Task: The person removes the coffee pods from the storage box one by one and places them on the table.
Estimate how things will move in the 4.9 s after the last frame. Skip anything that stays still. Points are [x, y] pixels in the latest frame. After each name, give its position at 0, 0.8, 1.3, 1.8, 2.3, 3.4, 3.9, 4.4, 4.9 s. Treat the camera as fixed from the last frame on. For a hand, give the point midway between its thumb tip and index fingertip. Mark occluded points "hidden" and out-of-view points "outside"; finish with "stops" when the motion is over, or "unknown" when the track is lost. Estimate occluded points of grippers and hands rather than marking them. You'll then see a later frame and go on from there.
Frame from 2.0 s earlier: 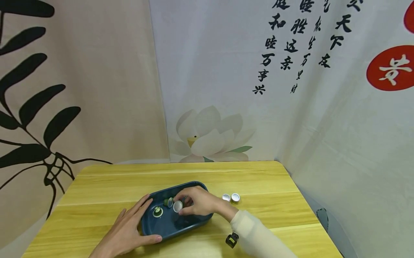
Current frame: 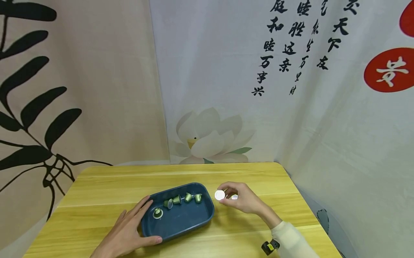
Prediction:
green coffee pod: [220, 195] [236, 196] [243, 195] stops
right hand: [214, 197] [231, 197] [238, 197] stops

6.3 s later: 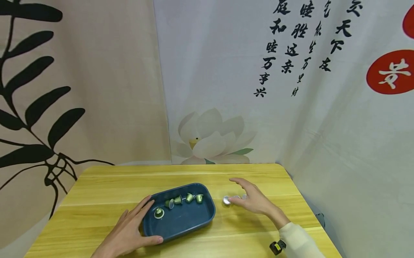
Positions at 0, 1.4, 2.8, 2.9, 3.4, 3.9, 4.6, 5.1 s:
green coffee pod: [159, 213] [159, 213] [159, 213] [159, 213] [159, 213] [159, 213] [161, 222] [164, 221]
right hand: [225, 188] [189, 196] [160, 205] [158, 206] [155, 211] [153, 215] [156, 223] [159, 222]

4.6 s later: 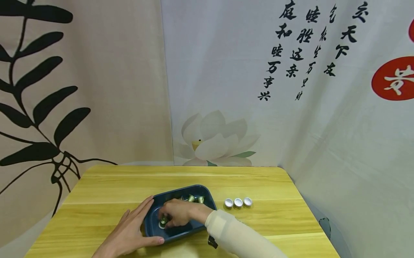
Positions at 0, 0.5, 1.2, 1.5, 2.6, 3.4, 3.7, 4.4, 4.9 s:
green coffee pod: [163, 223] [165, 222] [173, 210] [180, 205] [200, 198] [213, 196] [220, 194] [234, 194] [245, 195]
right hand: [158, 224] [161, 222] [168, 209] [173, 203] [191, 199] [207, 196] [214, 195] [227, 194] [238, 196]

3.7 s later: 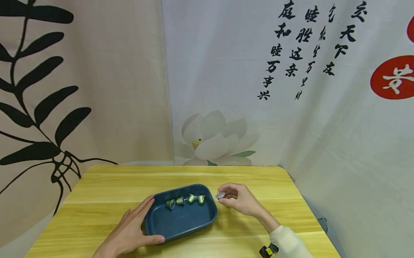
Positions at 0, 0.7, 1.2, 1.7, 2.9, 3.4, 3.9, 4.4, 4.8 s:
green coffee pod: [221, 195] [235, 194] [246, 195] [257, 195] [259, 197] [258, 199] stops
right hand: [214, 196] [228, 195] [238, 197] [248, 196] [252, 197] [250, 199] stops

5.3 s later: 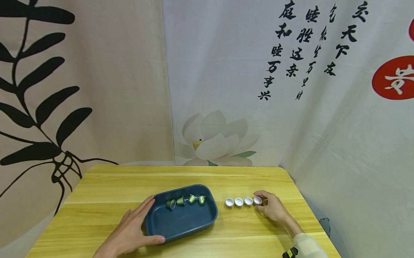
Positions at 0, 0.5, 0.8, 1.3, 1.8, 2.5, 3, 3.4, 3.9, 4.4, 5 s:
right hand: [250, 201] [250, 197] [251, 193] [240, 190] [222, 190] [200, 196] [195, 199] [195, 200] [196, 202] stops

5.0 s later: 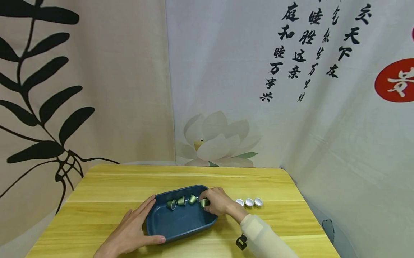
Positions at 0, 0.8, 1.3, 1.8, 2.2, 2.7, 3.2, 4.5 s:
green coffee pod: [204, 203] [209, 192] [217, 190] [225, 195] [230, 198] [233, 203] [232, 207] [234, 214]
right hand: [198, 203] [203, 193] [210, 192] [217, 195] [221, 200] [226, 204] [226, 208] [227, 217]

